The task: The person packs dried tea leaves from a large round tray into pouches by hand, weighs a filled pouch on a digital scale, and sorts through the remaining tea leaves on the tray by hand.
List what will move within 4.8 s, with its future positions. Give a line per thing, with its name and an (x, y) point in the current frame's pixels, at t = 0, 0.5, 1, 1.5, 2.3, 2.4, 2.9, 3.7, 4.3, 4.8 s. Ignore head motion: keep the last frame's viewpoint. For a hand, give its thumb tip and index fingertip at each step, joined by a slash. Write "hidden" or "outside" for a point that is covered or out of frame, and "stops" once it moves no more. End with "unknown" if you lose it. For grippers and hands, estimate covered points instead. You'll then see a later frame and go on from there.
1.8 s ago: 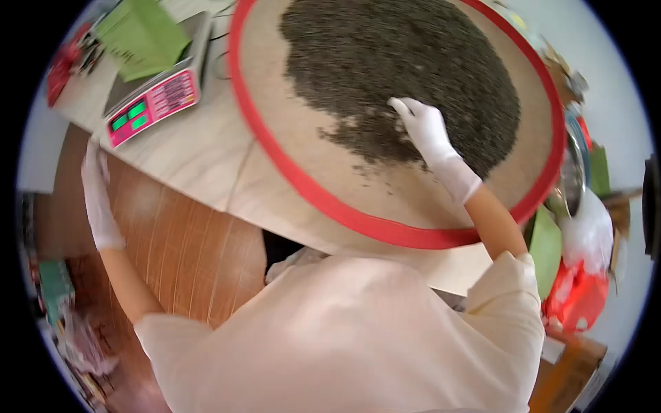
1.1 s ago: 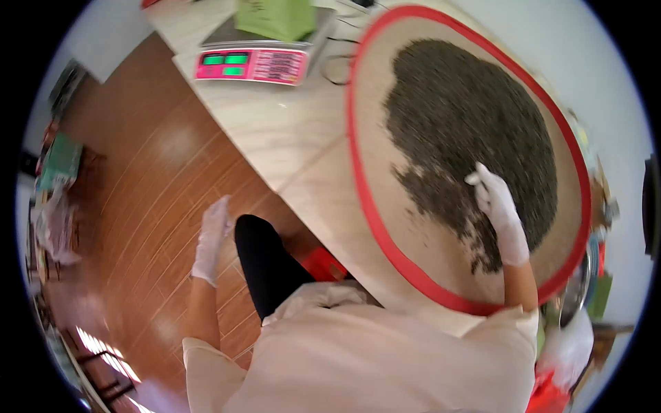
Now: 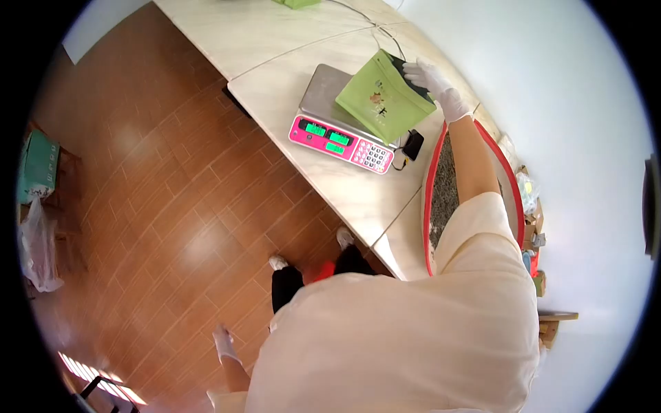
green stand-up tea pouch: (385, 96) (385, 96) (382, 98) (352, 13) outside stops
flat green tea pouch: (492, 306) (492, 306) (492, 306) (492, 306) (492, 306) (492, 306) (492, 306) (492, 306) (489, 311) (488, 320)
left hand: (218, 321)/(222, 328) (228, 312)/(231, 318) (189, 209)/(188, 211) (193, 119)/(192, 129) (182, 98)/(181, 103) (189, 77)/(190, 80) (296, 52)/(301, 59) (426, 157)/(426, 168) (448, 161)/(446, 168) (457, 183)/(451, 190)
right hand: (414, 59)/(401, 69) (442, 63)/(444, 60) (406, 95)/(415, 79) outside/(372, 8) outside (346, 9)/(349, 8) (334, 233)/(321, 226) (385, 314)/(393, 325) (474, 313)/(484, 322) (479, 323)/(475, 326)

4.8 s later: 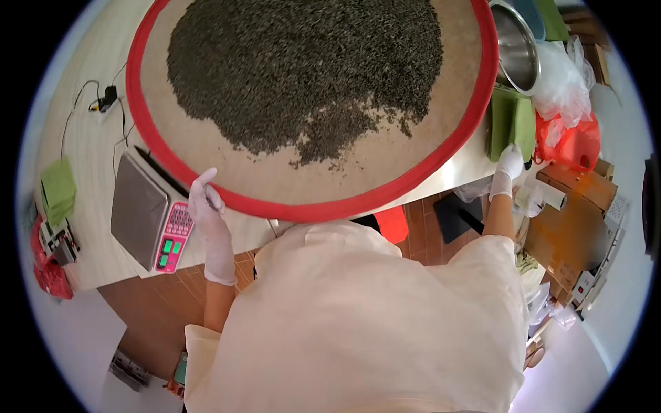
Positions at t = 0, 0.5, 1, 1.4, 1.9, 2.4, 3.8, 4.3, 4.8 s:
flat green tea pouch: (523, 127) (304, 201) (248, 241) (241, 233) stops
pile of dried tea leaves: (305, 64) (305, 64) (305, 64) (309, 88) (323, 94) (356, 105) (340, 124) (336, 101) (337, 127)
left hand: (193, 182)/(212, 171) (187, 254)/(216, 230) (241, 266)/(233, 260) (236, 250)/(224, 257) (264, 290)/(247, 284) (322, 119)/(323, 112) (317, 133)/(341, 130) (326, 138)/(337, 126) (272, 140)/(260, 118)
right hand: (510, 142)/(510, 144) (368, 257)/(353, 252) (351, 138)/(333, 127) (364, 94)/(372, 69) (346, 146)/(335, 134) (370, 151)/(340, 128) (350, 138)/(345, 140) (377, 112)/(381, 111) (349, 133)/(339, 113)

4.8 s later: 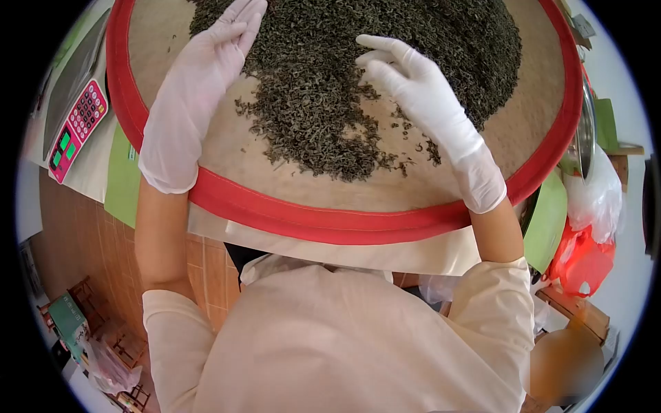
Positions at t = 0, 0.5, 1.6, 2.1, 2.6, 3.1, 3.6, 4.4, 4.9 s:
pile of dried tea leaves: (346, 57) (357, 55) (358, 56) (350, 69) (346, 20) (330, 9) (346, 15) (360, 52) (364, 46)
left hand: (235, 30)/(246, 2) (228, 36)/(235, 2) (225, 35)/(231, 2) (222, 31)/(229, 3) (209, 20)/outside (154, 28)/(153, 10) (173, 30)/(171, 11) (225, 26)/(233, 3) (221, 31)/(234, 6)
right hand: (363, 67)/(362, 40) (312, 127)/(291, 111) (340, 113)/(311, 94) (365, 65)/(343, 52) (380, 46)/(362, 38) outside (320, 73)/(311, 48) (429, 75)/(414, 69) (334, 102)/(331, 89)

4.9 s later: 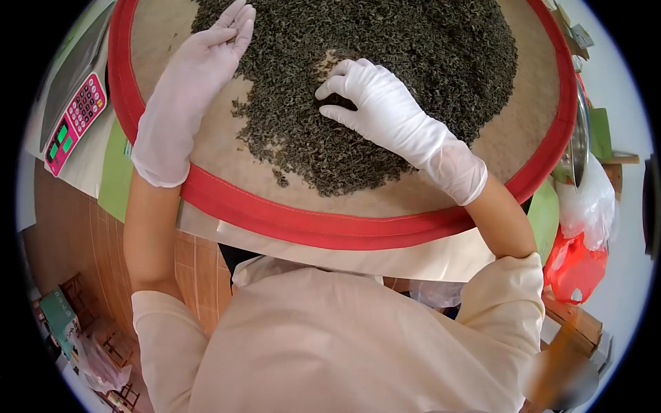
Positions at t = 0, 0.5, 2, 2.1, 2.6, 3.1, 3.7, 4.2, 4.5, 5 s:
pile of dried tea leaves: (362, 52) (357, 49) (371, 50) (364, 50) (363, 64) (372, 65) (372, 75) (381, 83) stops
small bunch of tea stems and leaf bits: hidden hidden hidden hidden (221, 43) hidden hidden (217, 41) (215, 42) (341, 120)
left hand: (221, 32)/(235, 7) (229, 30)/(241, 7) (216, 28)/(233, 8) (213, 29)/(227, 8) (214, 32)/(220, 10) unknown
right hand: (329, 106)/(327, 93) (335, 88)/(333, 91) (347, 106)/(311, 121) (393, 83)/(352, 83) (363, 116)/(333, 123) (369, 112)/(324, 114) (414, 95)/(404, 96) (374, 164)/(370, 154) (368, 158)/(370, 153) (382, 92)/(368, 100)

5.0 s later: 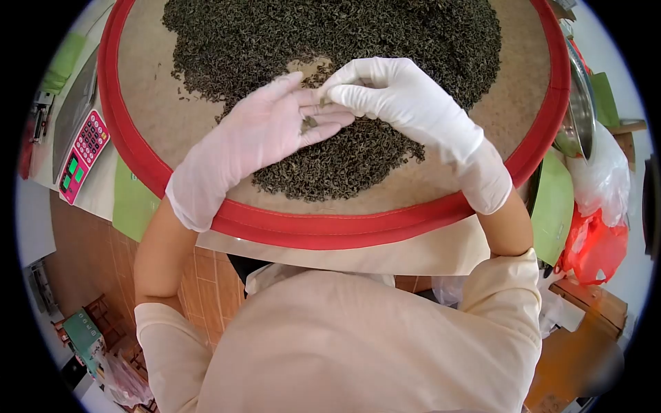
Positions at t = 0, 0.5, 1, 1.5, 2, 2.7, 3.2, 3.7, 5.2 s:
pile of dried tea leaves: (336, 46) (340, 64) (336, 63) (331, 75) (331, 81) (335, 69) (326, 65) (335, 73) (332, 69)
small bunch of tea stems and leaf bits: (309, 123) (265, 99) (230, 81) (230, 79) (227, 79) (229, 78) (223, 77) stops
left hand: (300, 72)/(346, 94) (258, 70)/(270, 51) (221, 67)/(232, 45) (218, 69)/(224, 46) (217, 70)/(221, 47) (219, 68)/(226, 44) (210, 70)/(215, 48) (208, 69)/(213, 47) (214, 72)/(215, 48)
right hand: (333, 88)/(327, 99) (388, 96)/(384, 94) (328, 111)/(321, 87) (339, 128)/(316, 120) (383, 118)/(363, 118) (281, 156)/(262, 125) (357, 108)/(336, 98) (358, 94)/(351, 87) (292, 170)/(289, 161)

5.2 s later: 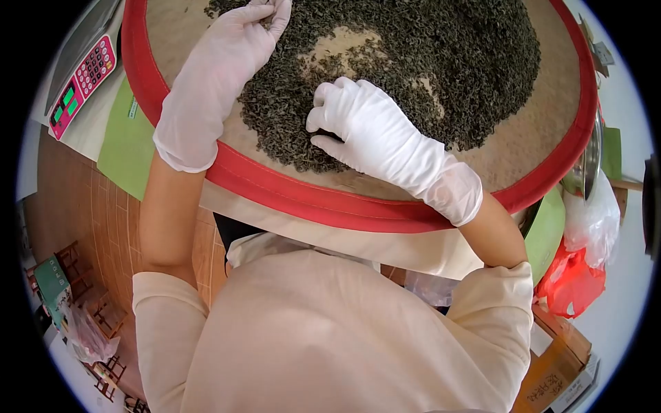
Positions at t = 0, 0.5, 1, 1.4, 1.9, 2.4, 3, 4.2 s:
pile of dried tea leaves: (393, 46) (390, 37) (392, 38) (395, 48) (390, 44) (393, 24) (392, 38) (387, 32)
small bunch of tea stems and leaf bits: (266, 21) (265, 22) (264, 24) (255, 24) (256, 27) (252, 29) (252, 28) (269, 30)
left hand: (264, 12)/outside (255, 9)/outside (262, 10)/outside (254, 9)/outside (253, 12)/outside (251, 16)/outside (248, 14)/outside (270, 11)/outside
right hand: (322, 138)/(322, 127) (381, 69)/(374, 83) (393, 64)/(394, 69) (411, 90)/(412, 106) (417, 19)/outside (423, 99)/(395, 75) (438, 78)/(421, 68) (407, 38)/(401, 39)

